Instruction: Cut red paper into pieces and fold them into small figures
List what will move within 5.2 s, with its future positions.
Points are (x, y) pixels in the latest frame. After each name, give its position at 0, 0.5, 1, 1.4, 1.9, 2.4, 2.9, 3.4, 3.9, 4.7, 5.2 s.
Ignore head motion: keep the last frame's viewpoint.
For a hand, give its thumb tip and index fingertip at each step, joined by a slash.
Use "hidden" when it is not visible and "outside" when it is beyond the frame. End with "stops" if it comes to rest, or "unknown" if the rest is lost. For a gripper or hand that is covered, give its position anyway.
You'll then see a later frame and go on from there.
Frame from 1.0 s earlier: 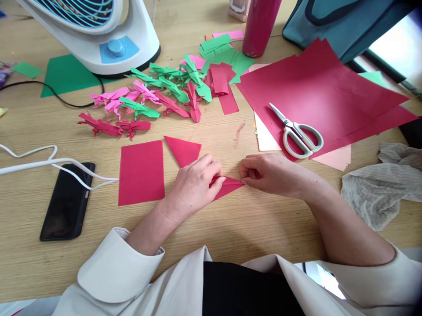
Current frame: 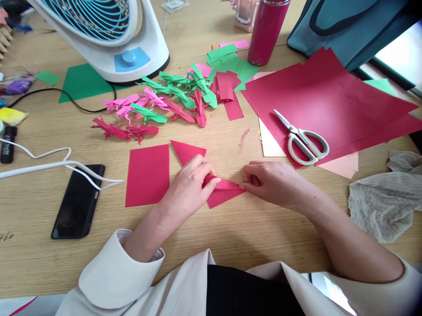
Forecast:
left hand: (217, 179)/(213, 181) (211, 177)/(207, 183) (209, 177)/(206, 183) (212, 183)/(214, 184) (212, 201)/(224, 188) (213, 202)/(226, 188) (227, 208)/(231, 187) (240, 215)/(238, 186) (246, 221)/(243, 184) (251, 222)/(245, 183) (254, 227)/(241, 185)
right hand: (245, 182)/(256, 187) (246, 183)/(255, 187) (246, 183)/(232, 181) (244, 185)/(224, 183) (243, 185)/(223, 183) (246, 182)/(229, 181) (249, 176)/(238, 177) (252, 169)/(241, 169) (253, 169)/(241, 170) (254, 173)/(238, 176) (248, 180)/(227, 183)

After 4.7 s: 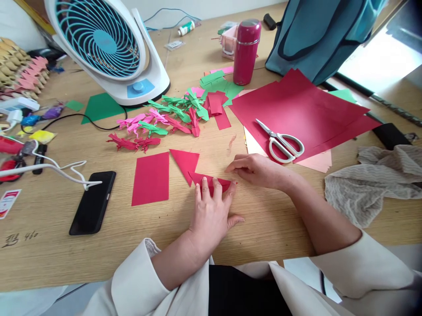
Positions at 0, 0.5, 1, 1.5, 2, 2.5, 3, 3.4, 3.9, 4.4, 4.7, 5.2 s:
red folded paper triangle: (212, 184) (208, 184) (205, 185) (207, 187) (203, 189) (208, 192) (213, 193) (214, 193) (222, 186) (243, 171) (243, 161) (232, 163)
left hand: (241, 217)/(233, 181) (244, 220)/(230, 184) (240, 219)/(227, 184) (226, 216)/(215, 186) (213, 215)/(200, 187) (219, 217)/(205, 188) (224, 210)/(214, 182) (218, 198)/(211, 176) (202, 188)/(197, 168) (197, 190)/(190, 169) (202, 173)/(190, 155) (191, 163)/(192, 152)
right hand: (239, 171)/(226, 175) (235, 178)/(217, 181) (235, 179)/(214, 181) (236, 179)/(215, 180) (236, 180)/(216, 182) (226, 181)/(218, 183) (224, 188)/(217, 189) (225, 189)/(222, 190) (230, 193)/(230, 194) (222, 187)/(225, 167) (221, 180)/(221, 159) (218, 179)/(209, 169)

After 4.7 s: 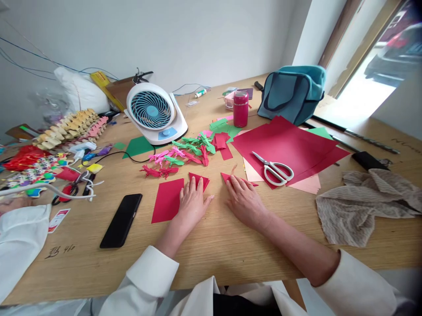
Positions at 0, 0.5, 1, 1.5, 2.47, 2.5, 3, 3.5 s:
red folded paper triangle: (236, 181) (227, 181) (220, 190) stops
red folded paper triangle: (198, 181) (199, 180) (195, 179) (204, 186) (205, 192) (205, 192) (200, 190) (204, 190)
left hand: (210, 195)/(201, 180) (202, 186)/(202, 178) (190, 183)/(196, 179) (201, 190)/(208, 181) (202, 190)/(203, 179) (202, 190)/(203, 179) (195, 187)/(200, 179) (200, 191)/(207, 184)
right hand: (226, 201)/(226, 183) (223, 199)/(216, 191) (213, 183)/(216, 171) (212, 179)/(217, 169) (206, 188)/(212, 177) (206, 188)/(211, 179) (205, 190)/(207, 186) (212, 181)/(212, 180)

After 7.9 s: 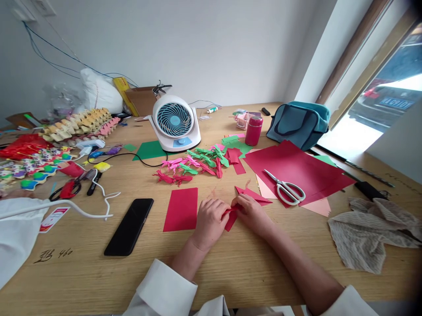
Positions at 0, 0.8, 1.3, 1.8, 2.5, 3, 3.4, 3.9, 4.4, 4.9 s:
left hand: (227, 212)/(230, 212) (233, 217)/(231, 214) (231, 220)/(232, 214) (231, 222)/(233, 217) (232, 217)/(233, 219) (230, 215)/(232, 218) (229, 213)/(230, 220) stops
right hand: (240, 208)/(233, 210) (237, 212)/(233, 214) (239, 218)/(235, 216) (239, 217)/(235, 216) (239, 216)/(239, 220) (238, 215)/(237, 217) (238, 214)/(239, 219) (239, 215)/(239, 220) stops

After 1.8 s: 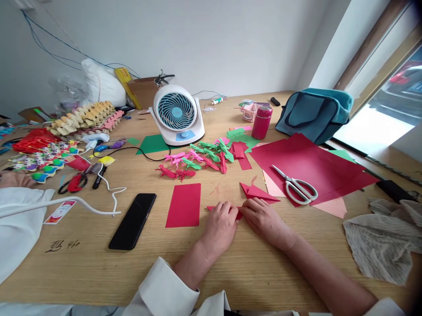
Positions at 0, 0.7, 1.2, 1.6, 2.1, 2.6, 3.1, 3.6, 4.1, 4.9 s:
left hand: (235, 220)/(237, 215) (236, 215)/(237, 217) (234, 213)/(237, 216) (233, 211)/(234, 218) (231, 212)/(233, 217) (232, 212)/(232, 217) (231, 211)/(232, 215) (231, 209)/(231, 211) (235, 212)/(233, 212) (237, 215)/(233, 215)

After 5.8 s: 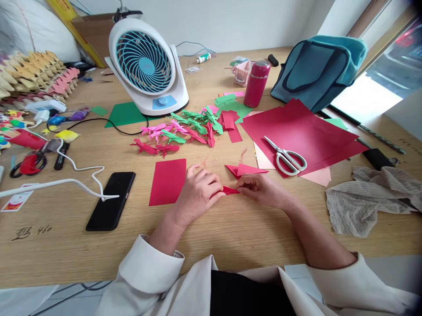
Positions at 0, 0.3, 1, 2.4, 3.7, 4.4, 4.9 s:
right hand: (238, 190)/(237, 195) (239, 193)/(240, 199) (245, 196)/(245, 202) (247, 198)/(247, 203) (235, 181)/(233, 177) (237, 179)/(236, 178) (240, 176)/(234, 176)

